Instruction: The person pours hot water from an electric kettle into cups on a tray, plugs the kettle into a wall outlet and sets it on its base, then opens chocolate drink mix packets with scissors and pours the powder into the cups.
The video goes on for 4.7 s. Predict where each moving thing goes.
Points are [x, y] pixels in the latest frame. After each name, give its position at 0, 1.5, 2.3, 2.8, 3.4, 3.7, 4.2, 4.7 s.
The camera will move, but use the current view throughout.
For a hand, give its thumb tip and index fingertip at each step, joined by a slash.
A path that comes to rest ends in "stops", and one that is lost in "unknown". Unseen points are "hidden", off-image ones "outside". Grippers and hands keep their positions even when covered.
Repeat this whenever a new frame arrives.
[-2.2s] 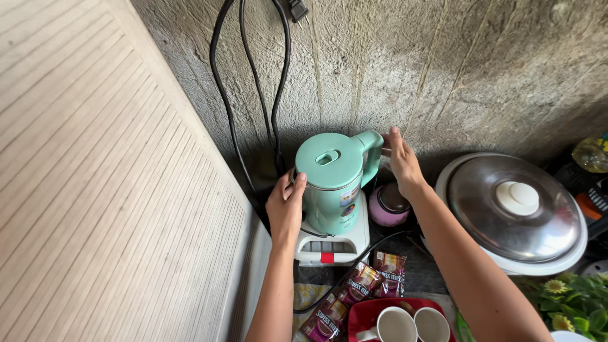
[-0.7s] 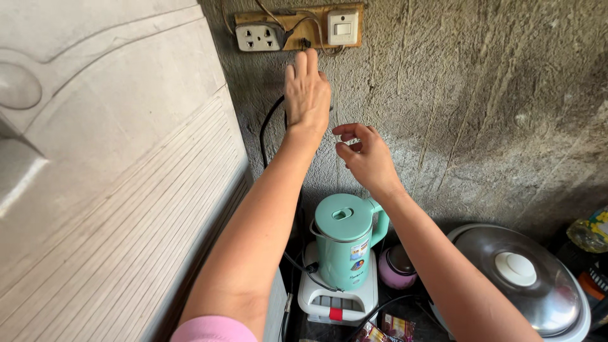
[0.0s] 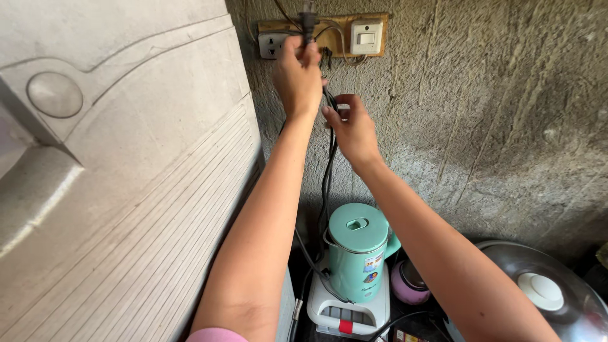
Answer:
mint green electric kettle: [358, 253] [358, 253] [358, 253] [358, 253] [374, 239] [374, 240] [367, 232] [365, 239]
black power cord with plug: [332, 119] [311, 117] [306, 117] [320, 111] [320, 111] [320, 111] [320, 111] [315, 147]
left hand: [312, 48]/[311, 48] [265, 54]/[264, 55] [263, 49]/[264, 58] [322, 169]/[320, 156] [345, 246]/[322, 231] [338, 250]/[327, 232] [337, 240]/[325, 221] [327, 166]/[323, 161]
right hand: [325, 111]/[338, 101] [344, 129]/[353, 113] [362, 153]/[366, 142] [425, 212]/[422, 200] [409, 231]/[422, 208] [414, 229]/[419, 204] [403, 218]/[415, 200] [404, 220]/[407, 197]

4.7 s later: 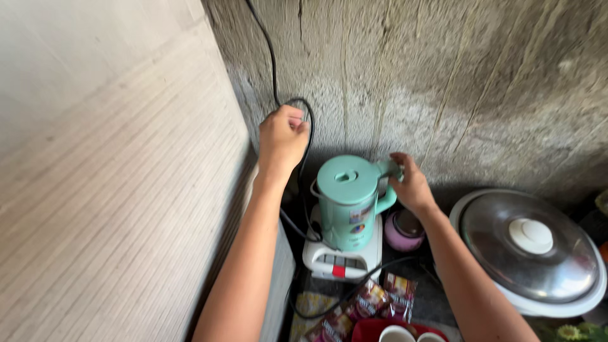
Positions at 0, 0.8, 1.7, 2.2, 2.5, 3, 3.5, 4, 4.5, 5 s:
black power cord with plug: [290, 102] [277, 115] [287, 145] [286, 147] [286, 149] [281, 143] [271, 170] [272, 190] [268, 216] [260, 229]
left hand: [305, 124]/[300, 118] [314, 178]/[312, 175] [330, 193]/[320, 192] [333, 192]/[324, 195] [326, 214]/[318, 213] [311, 238]/[311, 239] [308, 250]/[305, 246] [296, 281]/[294, 282] outside/[294, 340] outside
right hand: [392, 180]/[395, 156] [397, 186]/[403, 165] [400, 203]/[418, 189] [401, 202]/[406, 190] [404, 207]/[427, 181] [407, 252]/[411, 244] [331, 275]/[322, 274] [329, 280]/[325, 282] [313, 340]/outside [264, 330]/[265, 320]

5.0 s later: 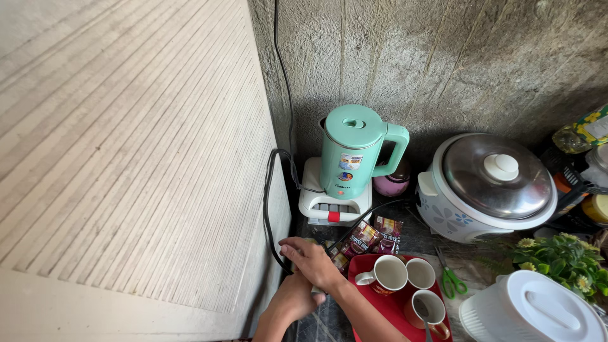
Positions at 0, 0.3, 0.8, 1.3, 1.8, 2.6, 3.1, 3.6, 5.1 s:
black power cord with plug: [271, 166] [269, 167] [271, 165] [282, 166] [273, 168] [296, 144] [279, 137] [286, 133] [286, 133]
left hand: [319, 299]/[315, 284] [305, 291]/[299, 279] [309, 273]/[306, 259] [332, 286]/[323, 286] [311, 239]/[304, 230] [305, 208]/[301, 199] [307, 233]/[294, 215] [309, 259]/[302, 247] [371, 275]/[362, 279]
right hand: [284, 247]/[282, 244] [307, 257]/[306, 252] [316, 286]/[314, 272] [342, 308]/[337, 297] [343, 312]/[339, 298] [317, 191]/[308, 185] [293, 189]/[292, 184] [306, 227]/[313, 208] outside

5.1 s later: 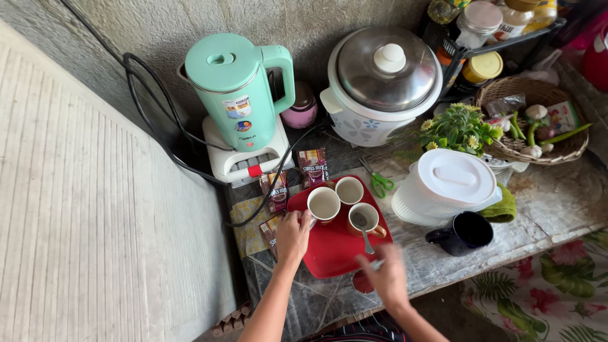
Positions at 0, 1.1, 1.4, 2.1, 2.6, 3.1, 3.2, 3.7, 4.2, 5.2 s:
dark navy mug: [466, 233] [466, 233] [466, 233] [467, 233] [372, 269] [334, 245] stops
glass jar with gold lid: [514, 13] [514, 13] [514, 13] [514, 13] [514, 13] [514, 13] [514, 13] [514, 13] [532, 20] outside
left hand: [309, 214]/[303, 221] [322, 205]/[306, 217] [313, 212]/[310, 225] [361, 247]/[351, 240] [328, 249]/[330, 251] [314, 238]/[314, 234] [321, 225]/[320, 220] [473, 90]/[474, 69] [545, 19]/outside outside
right hand: [356, 260]/[369, 249] [388, 227]/[380, 222] [362, 227]/[366, 212] [441, 235]/[437, 239] [394, 276]/[394, 290] [351, 264]/[352, 262] [363, 264]/[364, 256] [495, 123]/[479, 127] [569, 50]/[558, 40] outside

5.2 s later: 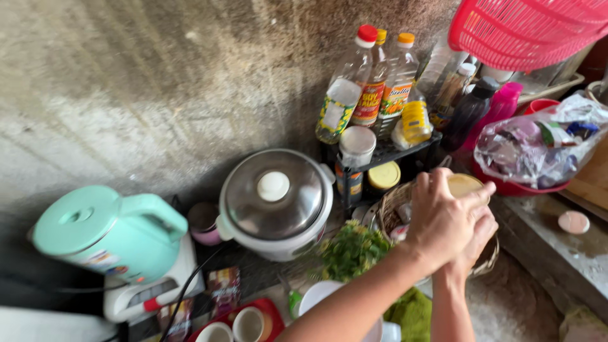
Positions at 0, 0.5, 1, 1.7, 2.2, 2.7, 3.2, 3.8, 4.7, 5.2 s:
glass jar with gold lid: [463, 193] [324, 255] [257, 278] stops
Swiss Miss chocolate packet: outside outside outside outside outside outside [179, 323] [189, 317] stops
green-handled scissors: [294, 299] [294, 299] [294, 299] [294, 299] [294, 299] [294, 299] [294, 299] [290, 300] outside outside
red square tray: [242, 325] [242, 325] [242, 325] [242, 325] [242, 325] outside outside outside outside outside
left hand: [486, 213]/[491, 187] [254, 224]/[252, 208] [179, 322]/[181, 325] outside outside [161, 322]/[150, 317] [180, 296]/[174, 302] outside/[170, 334] outside outside
right hand: [460, 197]/[460, 192] [292, 279]/[330, 245] [239, 302]/[259, 259] [249, 294]/[266, 257] outside/[231, 327] outside/[299, 341] outside/[291, 324] [296, 316]/[299, 301] outside outside

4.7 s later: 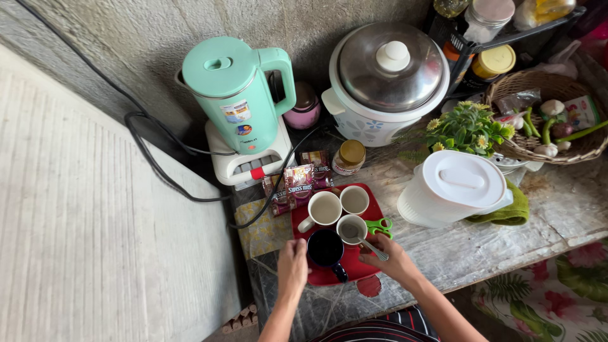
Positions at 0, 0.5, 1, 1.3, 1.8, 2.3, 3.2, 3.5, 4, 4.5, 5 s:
orange mug with spoon: [351, 230] [361, 235] stops
Swiss Miss chocolate packet: [299, 183] [299, 183] [300, 174] [385, 211] [433, 257] [427, 262] [373, 256] [368, 259] [324, 273] [304, 277] [303, 286]
green-handled scissors: [378, 227] [378, 227] [378, 227] [378, 227] [378, 227] [378, 227] [394, 231] [416, 235] [358, 264] [329, 288] [328, 300]
left hand: [302, 239]/[301, 243] [283, 207]/[280, 202] [298, 171]/[291, 169] [378, 197]/[379, 192] [445, 247]/[445, 239] [433, 246]/[432, 249] [375, 236]/[379, 235] [370, 239]/[374, 237] [324, 252]/[332, 248] [308, 261]/[312, 257] [307, 267]/[312, 263]
right hand: [362, 259]/[367, 242] [387, 249]/[383, 234] [411, 227]/[403, 217] [413, 202]/[408, 189] [459, 243]/[453, 238] [456, 232]/[443, 237] [400, 237]/[400, 225] [422, 247]/[432, 241] [350, 271]/[357, 242] [332, 279]/[320, 277] [328, 287]/[320, 291]

